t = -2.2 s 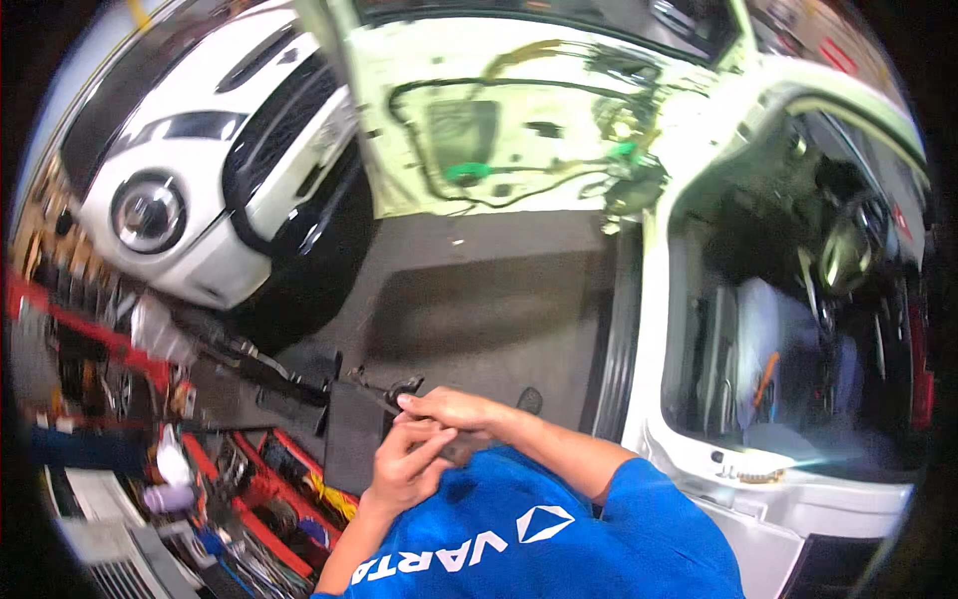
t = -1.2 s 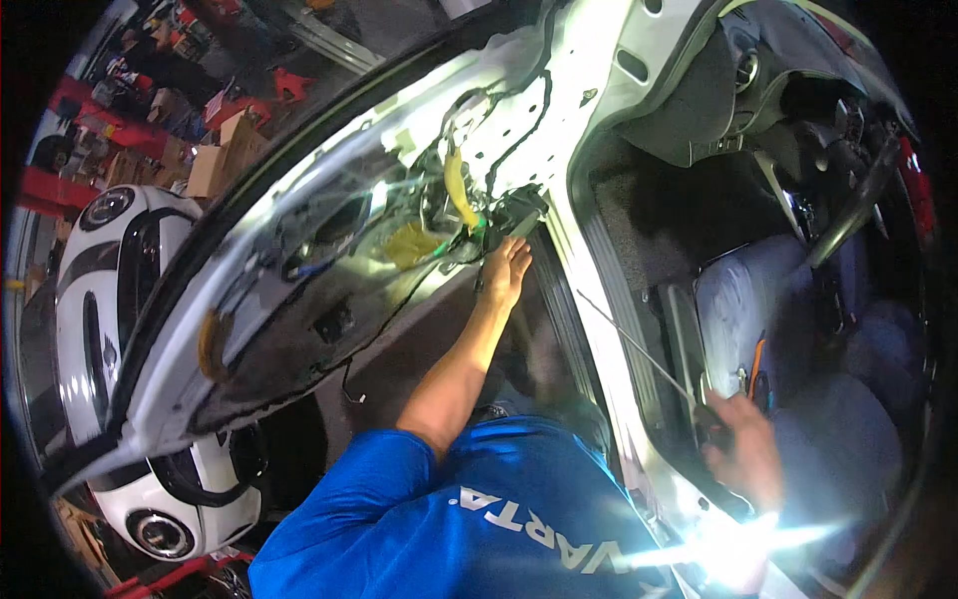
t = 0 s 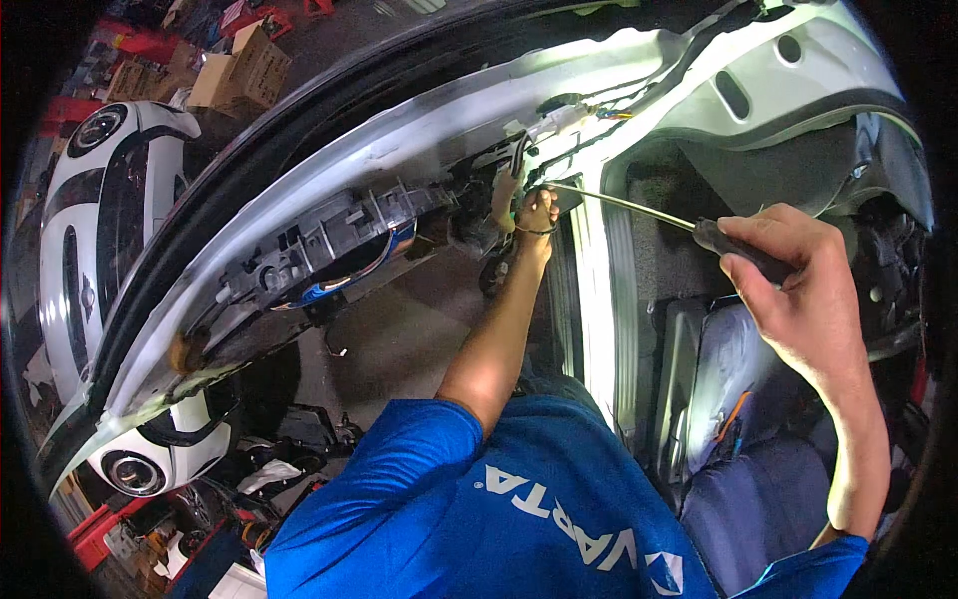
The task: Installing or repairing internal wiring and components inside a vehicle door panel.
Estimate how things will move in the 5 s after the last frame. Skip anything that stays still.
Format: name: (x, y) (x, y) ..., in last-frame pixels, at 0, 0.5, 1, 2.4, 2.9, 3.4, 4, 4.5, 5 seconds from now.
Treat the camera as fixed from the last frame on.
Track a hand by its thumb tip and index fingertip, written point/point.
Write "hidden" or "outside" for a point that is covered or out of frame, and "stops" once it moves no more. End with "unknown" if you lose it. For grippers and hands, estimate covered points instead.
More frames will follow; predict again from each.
long black-handled screwdriver: (669, 220) (676, 205) (668, 212) (629, 156) (644, 207) (650, 196) (649, 169) (642, 158) (644, 185)
left hand: (546, 188)/(550, 187) (548, 188)/(552, 188) (548, 188)/(554, 194) (547, 189)/(555, 200) (546, 192)/(555, 199) (551, 191)/(560, 199) (554, 192)/(563, 196) (548, 192)/(537, 171) (544, 188)/(549, 201)
right hand: (740, 264)/(738, 230) (737, 227)/(731, 217) (725, 246)/(722, 224) (679, 154)/(684, 135) (722, 256)/(703, 214) (732, 243)/(713, 195) (709, 189)/(704, 167) (699, 159)/(701, 131) (718, 210)/(718, 194)

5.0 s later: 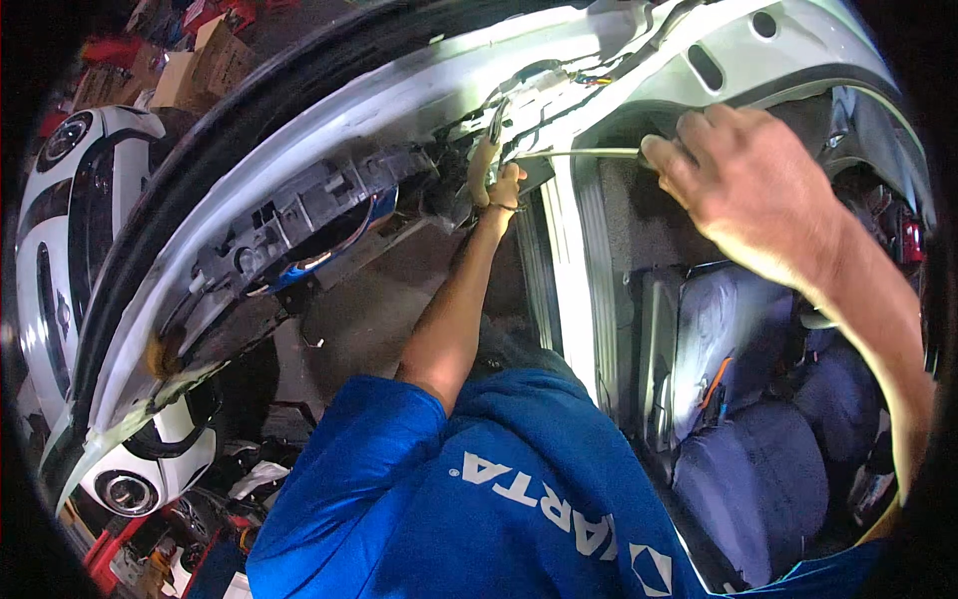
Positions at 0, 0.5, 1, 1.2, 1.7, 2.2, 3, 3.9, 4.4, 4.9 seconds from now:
long black-handled screwdriver: (621, 151) (610, 135) (562, 92) (602, 131) (567, 111) (564, 105) (589, 138) (561, 110) stops
left hand: (514, 164)/(520, 177) (520, 166)/(531, 177) (518, 164)/(530, 177) (516, 165)/(531, 169) (517, 167)/(524, 171) (517, 159)/(532, 163) (511, 154)/(517, 164) (513, 161)/(516, 173) (522, 159)/(528, 157) (503, 161)/(524, 157)
right hand: (697, 175)/(697, 159) (682, 143)/(668, 129) (615, 114)/(603, 97) (672, 133)/(656, 110) (637, 92)/(626, 69) (618, 84)/(609, 61) (656, 116)/(656, 92) (613, 70)/(625, 47) (598, 65)/(617, 41) (598, 68)/(626, 43)

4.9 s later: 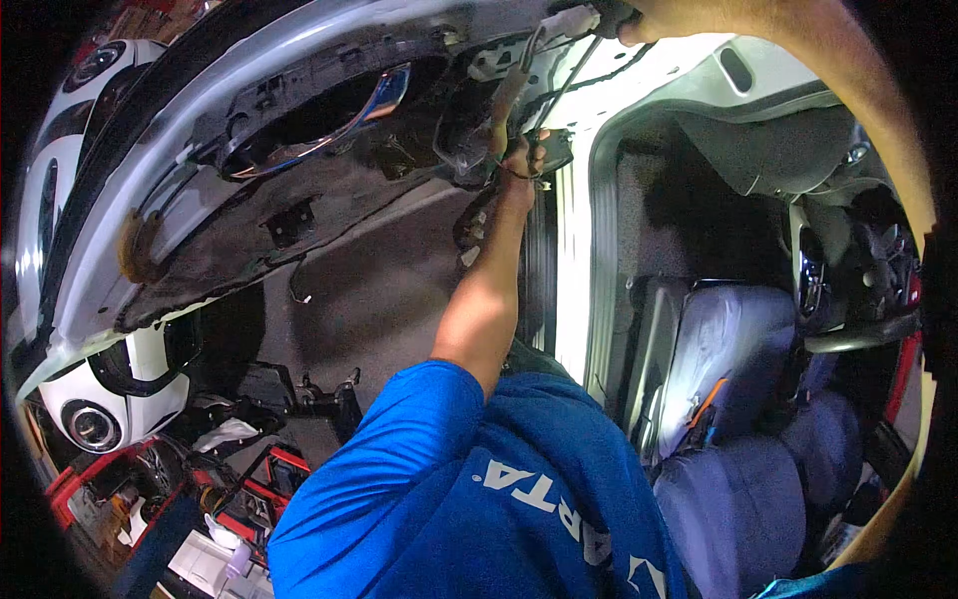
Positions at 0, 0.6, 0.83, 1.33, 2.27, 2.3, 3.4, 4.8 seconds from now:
long black-handled screwdriver: (587, 54) (585, 52) (584, 50) (594, 51) (678, 119) (679, 120) (669, 83) (635, 62)
right hand: (627, 12)/outside (623, 17)/outside (625, 11)/outside (598, 15)/outside (735, 142)/(756, 121) (737, 143)/(758, 124) (710, 94)/(752, 61) (690, 74)/(687, 67)

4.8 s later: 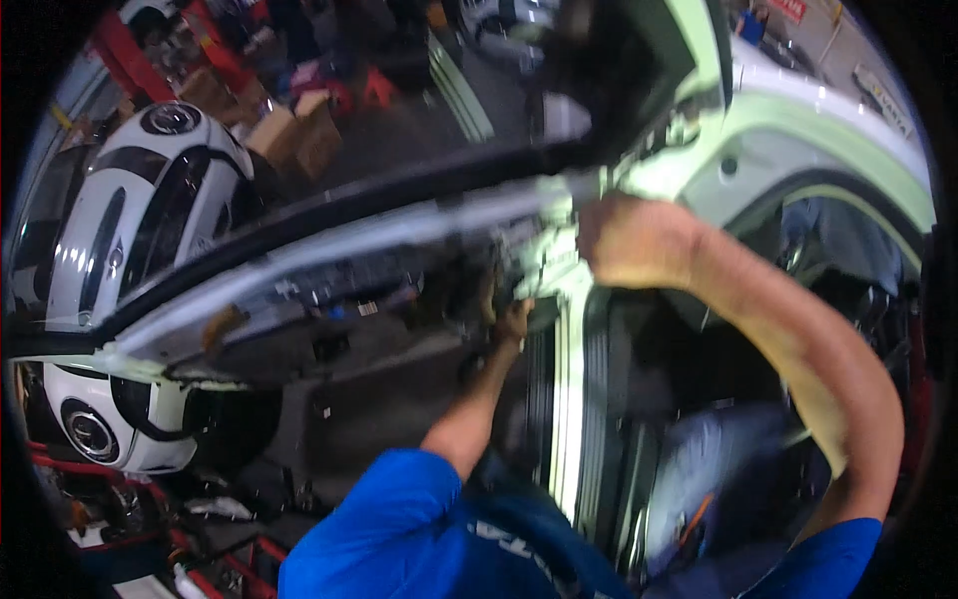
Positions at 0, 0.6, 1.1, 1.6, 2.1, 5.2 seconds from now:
long black-handled screwdriver: (576, 249) (572, 270) (619, 303) (606, 385) (631, 281) hidden
left hand: (527, 302)/(528, 304) (526, 300)/(533, 304) (527, 304)/(532, 305) (521, 301)/(528, 308) (524, 304)/(532, 307) (620, 279)/(646, 255)
right hand: (616, 250)/(614, 244) (608, 246)/(612, 240) (661, 322)/(677, 304) (631, 430)/(645, 415) (675, 284)/(678, 260) (676, 200)/(679, 192)

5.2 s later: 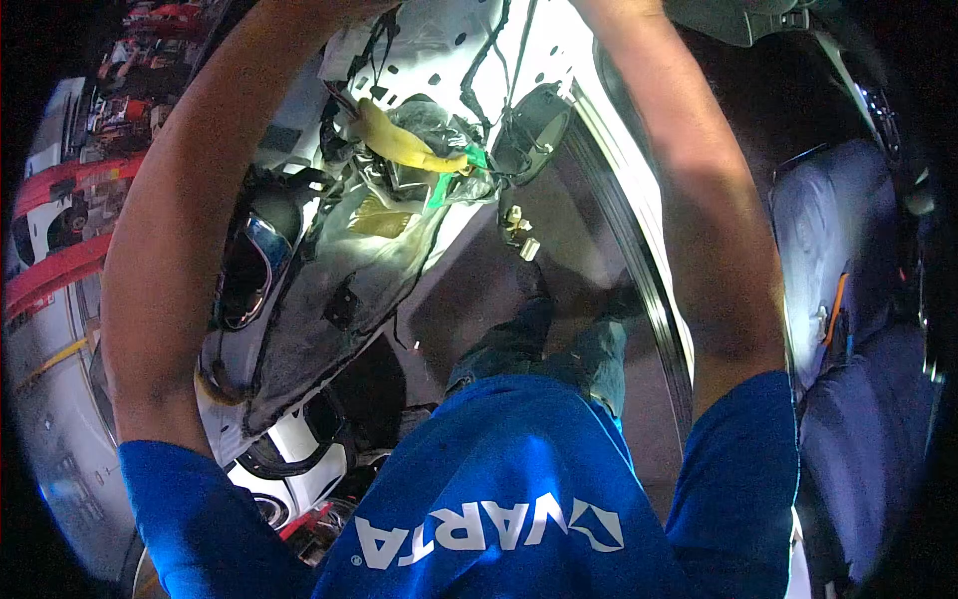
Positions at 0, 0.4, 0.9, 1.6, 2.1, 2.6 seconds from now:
long black-handled screwdriver: hidden hidden (811, 265) (811, 293) (742, 180) (638, 89)
left hand: outside (462, 180)/(434, 79) (490, 191)/(495, 192) (500, 136)/(524, 126) (504, 125)/(520, 114) (511, 121)/(524, 115)

